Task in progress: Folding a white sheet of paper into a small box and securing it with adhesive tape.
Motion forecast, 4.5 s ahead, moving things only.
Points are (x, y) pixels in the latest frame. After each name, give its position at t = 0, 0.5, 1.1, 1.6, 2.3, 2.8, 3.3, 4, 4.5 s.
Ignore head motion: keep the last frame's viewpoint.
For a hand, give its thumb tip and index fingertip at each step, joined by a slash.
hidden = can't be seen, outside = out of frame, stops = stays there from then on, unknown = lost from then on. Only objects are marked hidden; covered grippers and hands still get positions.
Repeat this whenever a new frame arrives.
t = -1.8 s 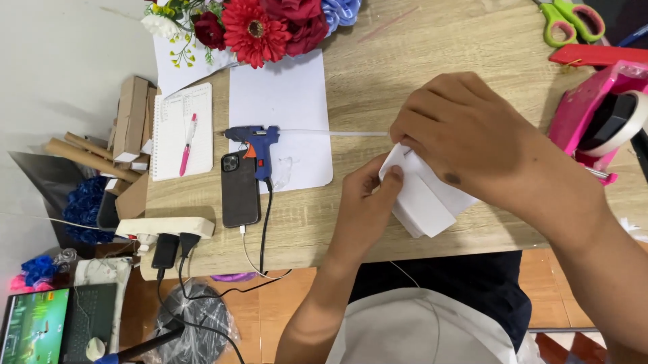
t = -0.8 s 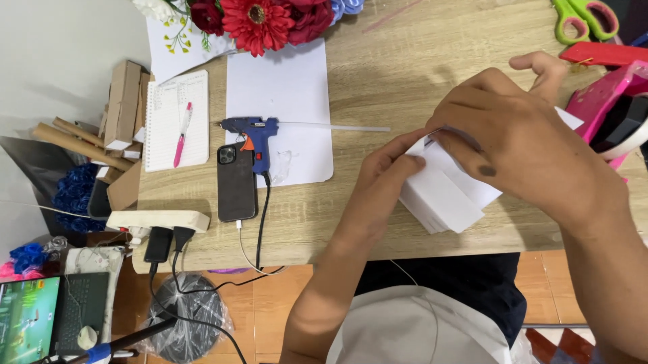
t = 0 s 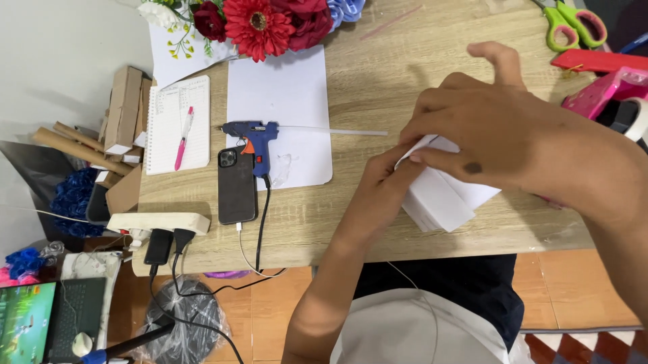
white folded paper box: (451, 189) (445, 197) (459, 176) (458, 188) (496, 153) (492, 144) (488, 135) (477, 129) (478, 130)
left hand: (423, 155)/(443, 143) (422, 163)/(406, 181) (429, 166)/(436, 155) (430, 163)/(441, 165) (433, 166)/(449, 141) (449, 171)/(456, 146) (473, 194)/(474, 155) (503, 183)/(476, 164) (497, 188)/(480, 160)
right hand: (420, 147)/(410, 150) (440, 148)/(428, 156) (461, 163)/(441, 96) (428, 146)/(441, 158) (432, 248)/(437, 206) (458, 213)/(469, 181) (491, 199)/(500, 168) (542, 177)/(538, 168) (467, 204)/(461, 193)

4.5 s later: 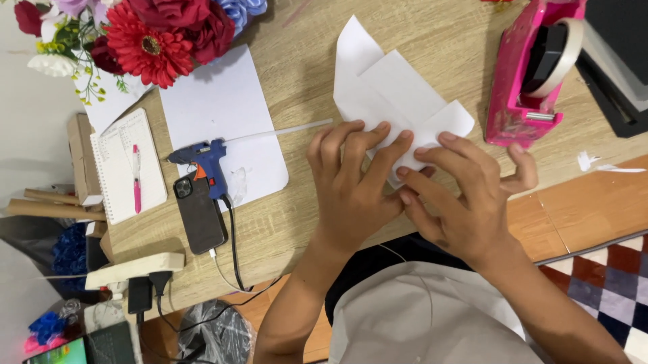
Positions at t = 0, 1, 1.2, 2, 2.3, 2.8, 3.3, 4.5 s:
white folded paper box: (398, 106) (420, 69) (434, 57) (433, 58) (432, 60) (421, 49) (416, 45) (423, 46)
left hand: (429, 165)/(406, 138) (533, 130)/(449, 77) (552, 124)/(464, 69) (536, 119)/(462, 63) (495, 123)/(458, 67) (435, 113)/(440, 67) (426, 120)/(437, 71) (430, 118)/(439, 69)
right hand: (409, 185)/(402, 173) (567, 92)/(538, 114) (572, 90)/(550, 119) (527, 137)/(540, 160) (551, 145)/(529, 136) (521, 74)/(468, 104) (488, 58)/(441, 88) (440, 100)/(438, 89)

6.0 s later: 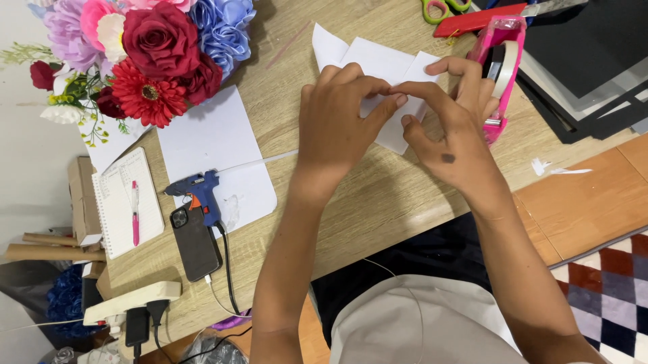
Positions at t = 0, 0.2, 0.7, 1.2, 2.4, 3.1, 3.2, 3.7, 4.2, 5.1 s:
white folded paper box: (383, 76) (386, 74) (385, 73) (391, 74) (382, 87) (369, 86) (369, 111) (364, 150) (346, 161) (342, 169)
left hand: (404, 95)/(391, 96) (406, 93)/(392, 99) (396, 85)/(390, 98) (394, 88)/(388, 95) (398, 107)/(395, 71) (377, 121)/(348, 111) (394, 128)/(328, 127) (302, 171)/(339, 131) (337, 204)/(370, 170) (313, 196)/(360, 172)
right hand: (414, 117)/(392, 96) (413, 117)/(392, 94) (415, 119)/(394, 73) (407, 119)/(414, 55) (402, 120)/(461, 62) (367, 174)/(370, 151) (346, 199)/(343, 204) (469, 163)/(466, 138) (395, 190)/(380, 173) (382, 207)/(375, 199)

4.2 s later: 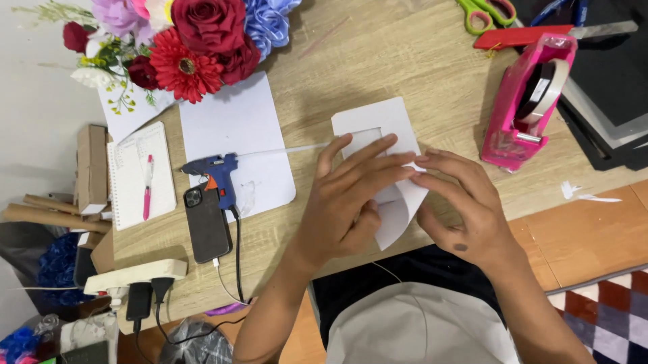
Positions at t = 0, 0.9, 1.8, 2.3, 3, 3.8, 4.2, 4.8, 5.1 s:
white folded paper box: (383, 162) (377, 169) (378, 161) (377, 161) (374, 155) (377, 154) (377, 146) (456, 84) (466, 83)
left hand: (369, 204)/(411, 173) (352, 192)/(398, 174) (397, 200)/(402, 189) (397, 190)/(399, 191) (390, 181)/(385, 185) (361, 158)/(334, 126) (364, 208)/(369, 184) (507, 145)/(510, 119) (517, 127)/(507, 125)
right hand: (425, 197)/(415, 177) (411, 212)/(403, 204) (412, 201)/(408, 199) (408, 206)/(406, 196) (403, 202)/(402, 197) (391, 201)/(388, 188) (383, 196)/(380, 177) (553, 122)/(527, 124) (537, 123)/(526, 129)

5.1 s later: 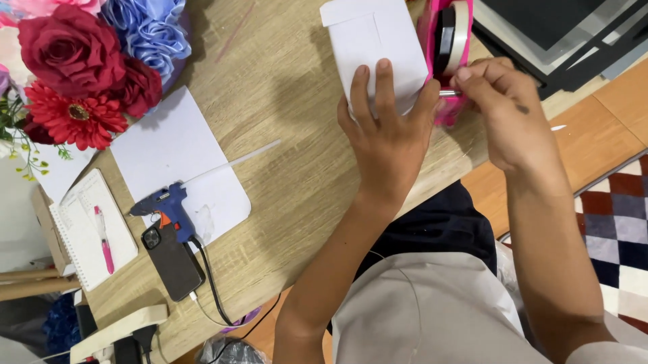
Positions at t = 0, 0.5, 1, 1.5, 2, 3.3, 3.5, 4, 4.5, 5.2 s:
white folded paper box: (377, 51) (374, 49) (375, 49) (360, 38) (333, 62) (354, 114) stops
left hand: (441, 84)/(429, 85) (434, 82)/(425, 83) (415, 88)/(418, 88) (355, 100)/(370, 56) (359, 103)/(330, 89) (386, 159)/(343, 156) (383, 157)/(345, 157) (382, 165)/(343, 156) (380, 168)/(343, 157) (378, 168)/(346, 154)
right hand: (463, 72)/(454, 81) (443, 110)/(437, 119) (457, 107)/(458, 120) (479, 118)/(480, 121) (428, 142)/(430, 131) (419, 171)/(381, 163) (414, 166)/(378, 160) (393, 158)/(370, 152) (372, 155)/(367, 148) (375, 151)/(364, 140)

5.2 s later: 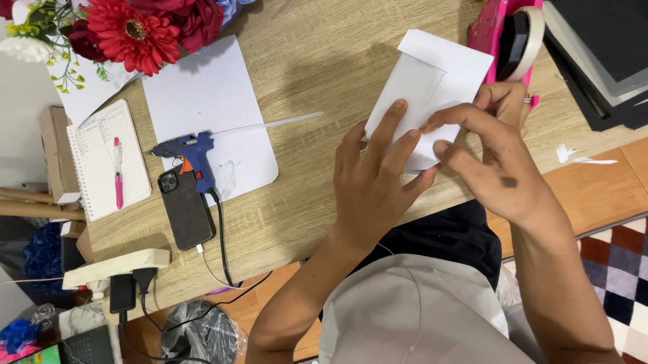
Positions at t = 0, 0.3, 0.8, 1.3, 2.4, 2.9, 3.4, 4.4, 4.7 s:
white folded paper box: (429, 96) (429, 97) (428, 97) (427, 95) (426, 97) (406, 116) (399, 127) (382, 108) (382, 108)
left hand: (437, 158)/(413, 135) (435, 158)/(413, 135) (438, 161)/(416, 134) (420, 153)/(412, 139) (418, 153)/(425, 140) (388, 167)/(387, 122) (385, 200)/(397, 175) (501, 132)/(525, 68) (524, 97)/(517, 49)
right hand: (437, 141)/(427, 127) (437, 142)/(427, 124) (436, 138)/(422, 120) (426, 114)/(417, 105) (436, 87)/(473, 18) (438, 154)/(436, 128) (494, 177)/(467, 139) (506, 130)/(509, 118) (499, 131)/(510, 121)

